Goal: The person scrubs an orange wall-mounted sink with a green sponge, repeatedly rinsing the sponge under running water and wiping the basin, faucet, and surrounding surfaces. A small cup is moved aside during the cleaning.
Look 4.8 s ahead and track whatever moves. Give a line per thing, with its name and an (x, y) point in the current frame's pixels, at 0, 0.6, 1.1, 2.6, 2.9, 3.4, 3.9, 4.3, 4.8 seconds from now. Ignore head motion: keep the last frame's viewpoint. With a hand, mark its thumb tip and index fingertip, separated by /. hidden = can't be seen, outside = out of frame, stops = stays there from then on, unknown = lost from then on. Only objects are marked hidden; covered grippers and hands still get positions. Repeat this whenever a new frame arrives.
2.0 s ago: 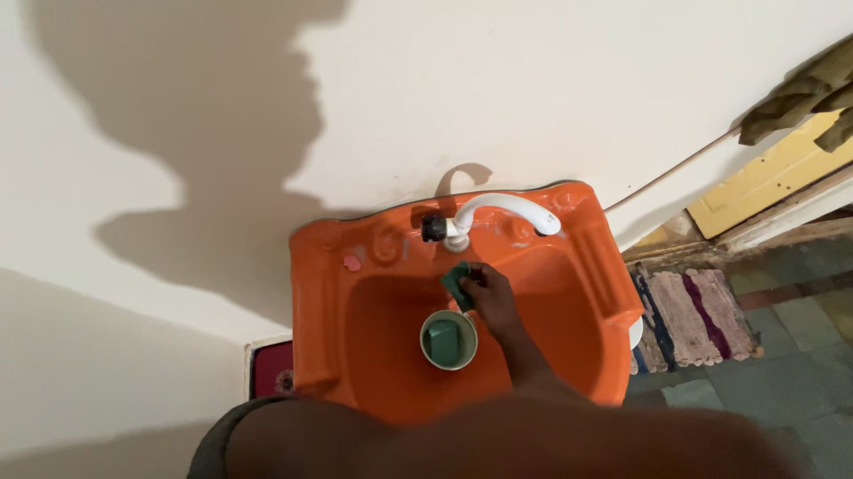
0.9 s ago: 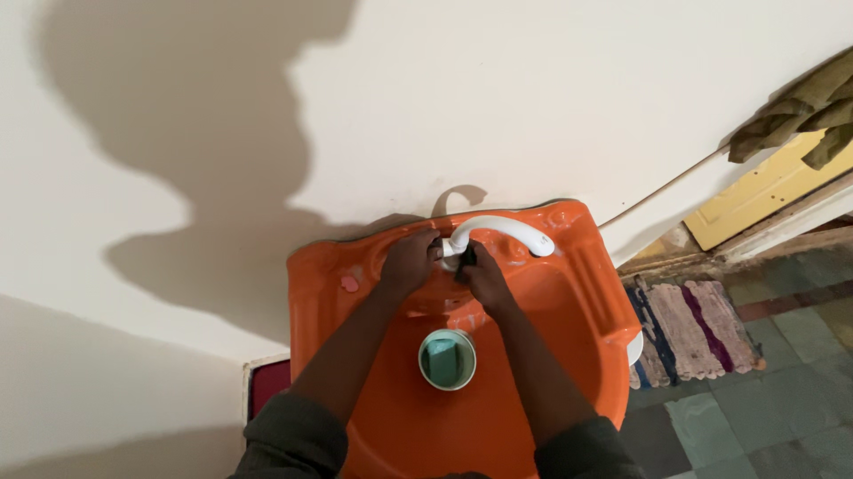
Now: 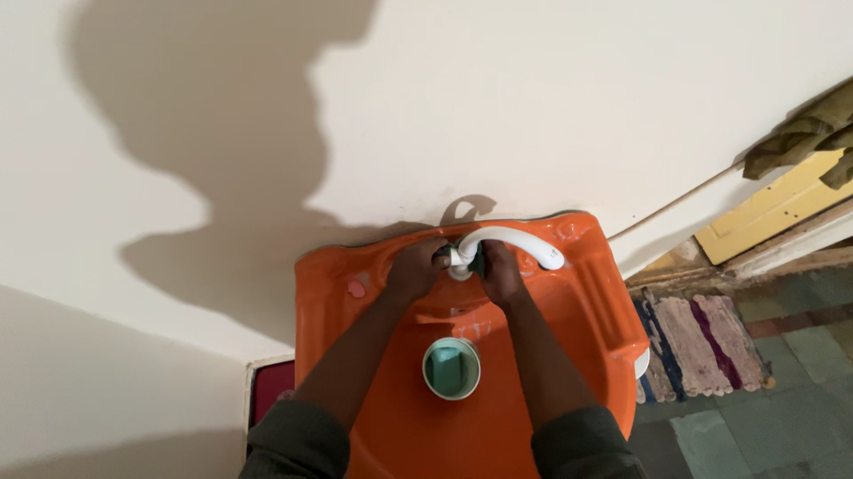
green scouring sponge: (478, 261) (477, 261) (474, 272) (454, 276) (448, 274) (455, 266) (456, 276) (436, 277) (439, 267)
right hand: (487, 240)/(470, 238) (490, 239)/(469, 242) (479, 262)/(469, 246) (460, 266)/(468, 267) (457, 257)/(464, 265) (466, 266)/(467, 262) (456, 273)/(459, 264) (450, 270)/(450, 266) (448, 269)/(449, 256)

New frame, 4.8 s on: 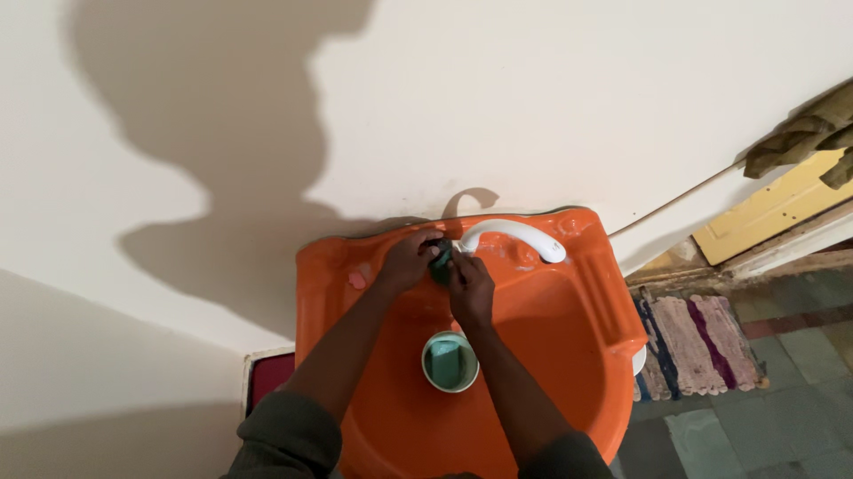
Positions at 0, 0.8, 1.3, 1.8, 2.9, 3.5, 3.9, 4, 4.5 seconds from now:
green scouring sponge: (443, 263) (456, 280) (454, 281) (465, 250) (459, 253) (439, 306) (451, 260) (448, 259) (445, 265)
left hand: (437, 250)/(439, 235) (444, 266)/(431, 247) (451, 288)/(443, 279) (445, 240)/(450, 234) (449, 225)/(449, 221) (437, 265)/(433, 258) (439, 259)/(439, 235) stops
right hand: (452, 266)/(453, 253) (466, 274)/(468, 276) (463, 277)/(469, 265) (461, 268)/(474, 258) (450, 266)/(467, 263) (445, 299)/(444, 291) (449, 271)/(446, 256) (446, 270)/(443, 252) (446, 282)/(440, 275)

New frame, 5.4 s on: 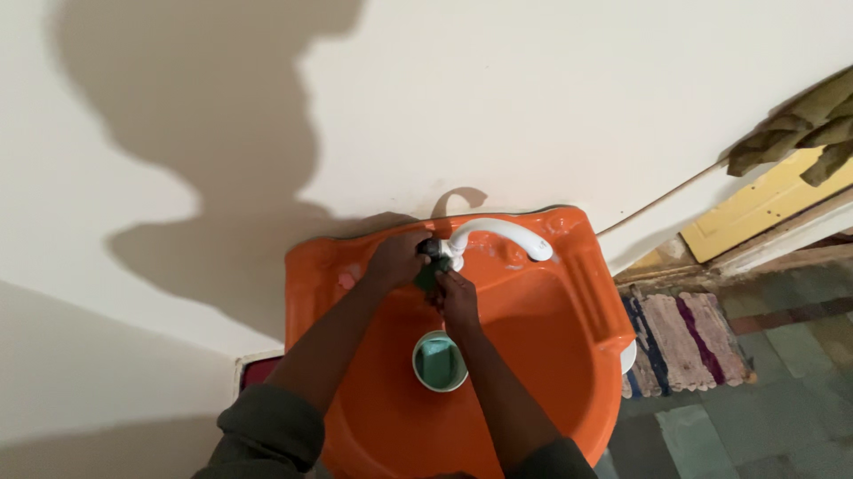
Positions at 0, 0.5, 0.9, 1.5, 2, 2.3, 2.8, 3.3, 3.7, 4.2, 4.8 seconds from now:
green scouring sponge: (431, 274) (434, 273) (437, 252) (438, 277) (443, 277) (460, 281) (469, 254) (471, 262) (455, 273) (458, 270) (468, 255)
left hand: (431, 260)/(430, 235) (433, 260)/(431, 240) (428, 252)/(434, 238) (434, 254)/(436, 233) (426, 268)/(426, 272) (432, 279)/(426, 269) (428, 250)/(426, 230) stops
right hand: (440, 273)/(439, 285) (442, 275)/(432, 281) (437, 260)/(426, 250) (454, 272)/(445, 273) (459, 277)/(452, 279) (468, 274)/(470, 277) (470, 263)/(469, 234) (479, 275)/(478, 252) (472, 292)/(466, 264) (474, 291)/(472, 260) (464, 265)/(466, 236)

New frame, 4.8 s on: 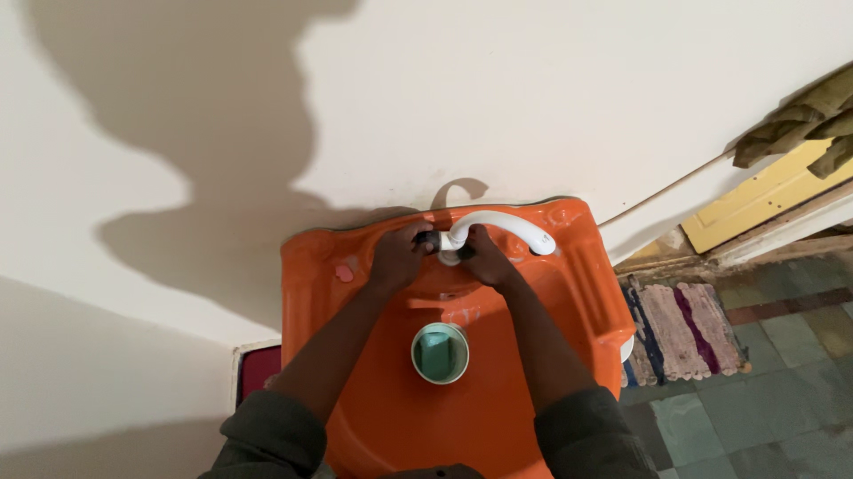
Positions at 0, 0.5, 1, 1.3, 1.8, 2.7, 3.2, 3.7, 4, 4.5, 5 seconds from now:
green scouring sponge: (465, 251) (458, 261) (513, 269) (489, 268) (441, 276) (412, 261) (416, 274) (418, 313) (430, 311) (412, 284) (384, 217)
small pink soap piece: (344, 273) (344, 273) (344, 273) (344, 273) (344, 273) (344, 273) (366, 275) (385, 278) (415, 260) (424, 253) (424, 253)
left hand: (431, 246)/(428, 226) (430, 248)/(428, 228) (430, 248)/(427, 227) (413, 248)/(408, 226) (330, 285)/(330, 277) (326, 284)/(322, 277) (352, 291)/(354, 263) (389, 280)/(385, 284) (418, 271)/(421, 266) (404, 279)/(400, 279) (391, 244)/(389, 222)
right hand: (461, 261)/(463, 232) (471, 278)/(464, 248) (496, 293)/(490, 264) (490, 291)/(479, 263) (437, 310)/(425, 279) (405, 297)/(406, 268) (419, 302)/(406, 286) (424, 308)/(418, 307) (437, 304)/(431, 302) (446, 293)/(440, 290) (444, 297)/(438, 298)

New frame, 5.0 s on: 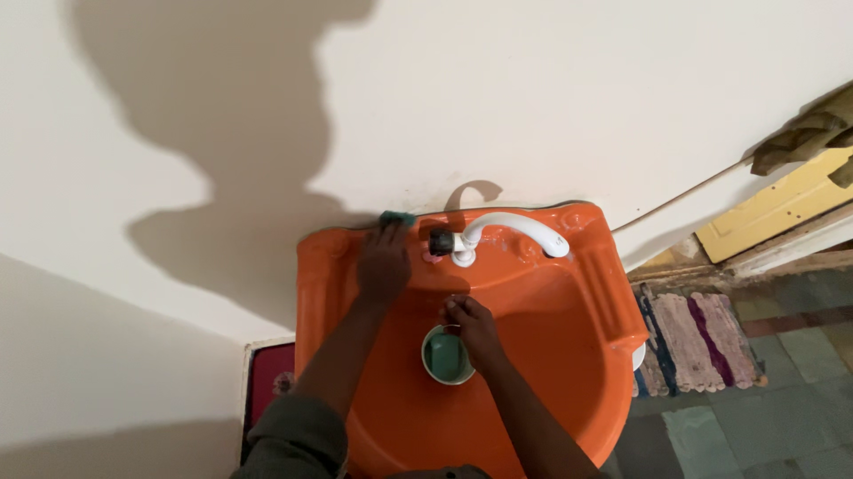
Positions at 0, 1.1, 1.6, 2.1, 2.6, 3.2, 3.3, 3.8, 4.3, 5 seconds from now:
green scouring sponge: (396, 221) (306, 239) (301, 244) (326, 233) (329, 243) (328, 256) (334, 256) (333, 232) (326, 251) (312, 248)
left hand: (401, 248)/(401, 226) (315, 262)/(311, 249) (320, 264)/(318, 248) (332, 264)/(334, 244) (323, 275)/(325, 249) (331, 279)/(331, 260) (340, 280)/(341, 262) (337, 260)/(343, 234) (336, 274)/(331, 256) (327, 272)/(320, 256)
right hand: (452, 303)/(446, 304) (461, 311)/(455, 309) (455, 310)/(449, 311) (460, 304)/(461, 296) (460, 302)/(462, 296) (459, 307)/(459, 299) stops

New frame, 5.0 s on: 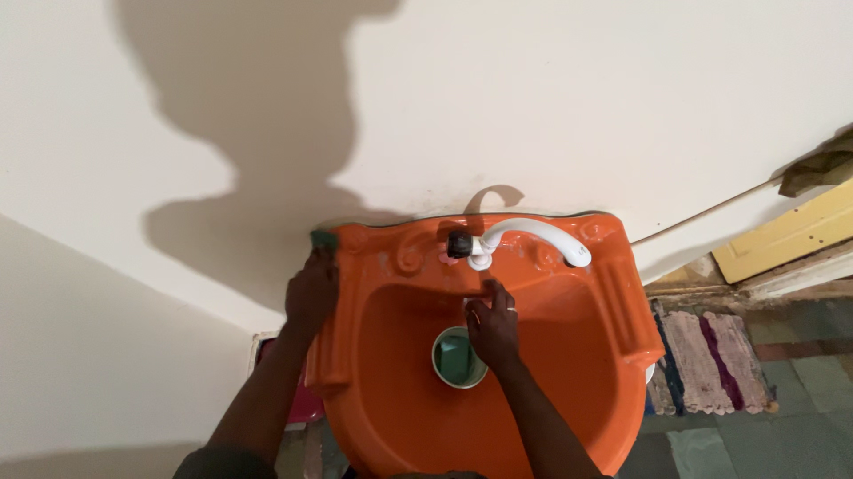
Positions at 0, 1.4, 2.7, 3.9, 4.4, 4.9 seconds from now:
green scouring sponge: (324, 241) (376, 253) (311, 272) (330, 362) (333, 278) (335, 356)
left hand: (338, 267)/(331, 249) (382, 291)/(377, 255) (323, 279)/(319, 289) (322, 397)/(323, 366) (342, 310)/(336, 292) (340, 380)/(339, 367)

